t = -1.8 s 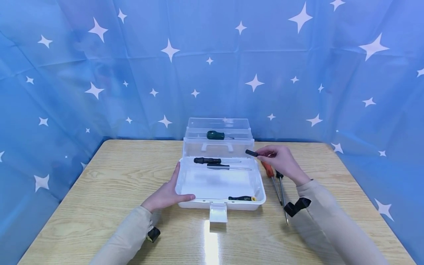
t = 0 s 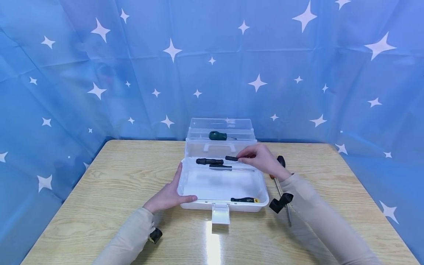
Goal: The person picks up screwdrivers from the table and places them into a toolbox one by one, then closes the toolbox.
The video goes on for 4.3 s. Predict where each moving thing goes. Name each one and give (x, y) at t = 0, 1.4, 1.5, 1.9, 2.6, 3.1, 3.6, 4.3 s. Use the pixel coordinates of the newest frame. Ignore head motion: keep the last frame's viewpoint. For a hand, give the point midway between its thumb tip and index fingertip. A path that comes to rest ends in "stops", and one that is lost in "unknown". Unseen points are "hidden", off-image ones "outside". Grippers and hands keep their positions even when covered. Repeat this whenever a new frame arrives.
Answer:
right hand: (243, 159) (253, 156) (254, 156) (260, 157) (268, 156) (273, 157) (279, 157) (286, 160)

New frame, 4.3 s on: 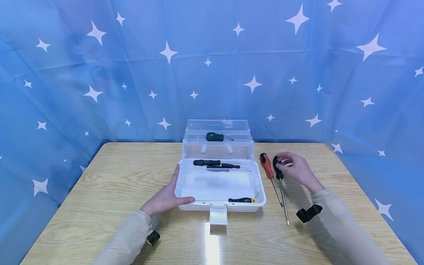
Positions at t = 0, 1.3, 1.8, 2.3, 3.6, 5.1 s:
large black and yellow screwdriver: (280, 183) (280, 182) (282, 182) (286, 179) (287, 167) (281, 165)

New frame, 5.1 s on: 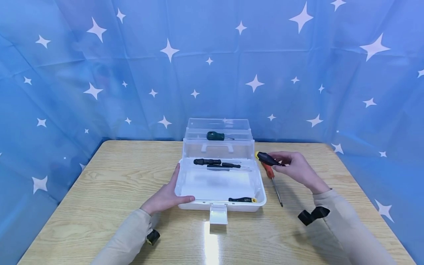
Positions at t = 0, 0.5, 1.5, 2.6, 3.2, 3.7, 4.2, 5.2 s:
large black and yellow screwdriver: (282, 165) (272, 166) (251, 169) (225, 169) (211, 173) (209, 179) (209, 182) (210, 192)
right hand: (276, 161) (266, 164) (245, 167) (219, 168) (205, 173) (202, 179) (202, 183) (206, 183)

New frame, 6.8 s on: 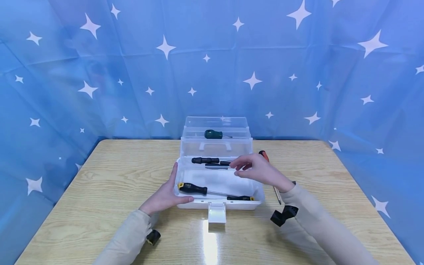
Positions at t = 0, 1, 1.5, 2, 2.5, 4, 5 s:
orange and black screwdriver: (266, 159) (266, 159) (266, 159) (266, 159) (269, 172) (271, 166) (278, 163)
right hand: (238, 171) (264, 163) (269, 164) (272, 161) (272, 162) (271, 162) (276, 162)

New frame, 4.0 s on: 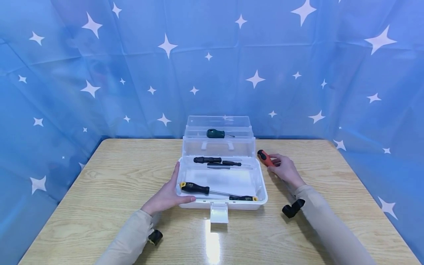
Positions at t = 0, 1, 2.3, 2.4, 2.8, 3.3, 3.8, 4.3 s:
orange and black screwdriver: (274, 167) (281, 164) (287, 164) (287, 164) (287, 164) (281, 170) (271, 170) (264, 171)
right hand: (274, 162) (279, 162) (284, 161) (284, 161) (283, 161) (275, 164) (265, 165) (257, 166)

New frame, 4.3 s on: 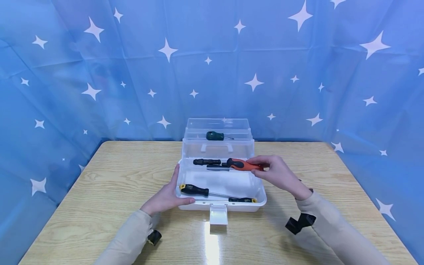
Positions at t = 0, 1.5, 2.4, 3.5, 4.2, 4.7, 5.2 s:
orange and black screwdriver: (261, 168) (233, 177) (220, 182) (219, 181) (225, 185) stops
left hand: (191, 181) (191, 180) (191, 180) (191, 181) (191, 181) (188, 174) (184, 167)
right hand: (256, 168) (228, 178) (213, 183) (216, 181) (225, 179) (232, 174) (241, 171)

